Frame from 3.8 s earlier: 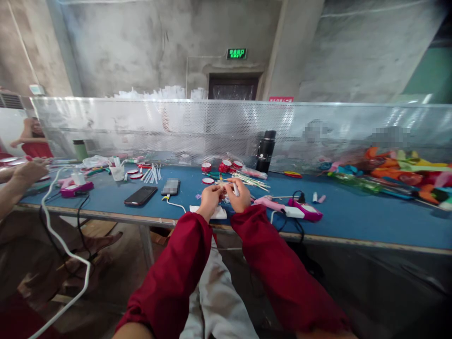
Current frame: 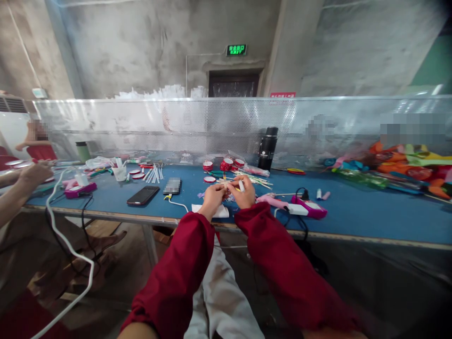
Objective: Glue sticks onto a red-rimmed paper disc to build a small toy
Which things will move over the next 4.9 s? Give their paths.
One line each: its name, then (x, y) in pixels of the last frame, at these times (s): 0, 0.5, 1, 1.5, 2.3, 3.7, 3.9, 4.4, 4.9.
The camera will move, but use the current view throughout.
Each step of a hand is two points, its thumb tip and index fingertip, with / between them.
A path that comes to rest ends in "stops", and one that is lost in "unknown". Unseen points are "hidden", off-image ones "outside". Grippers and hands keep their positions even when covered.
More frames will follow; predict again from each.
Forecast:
right hand: (228, 184)/(235, 181) (238, 180)/(236, 179) (233, 183)/(235, 187) stops

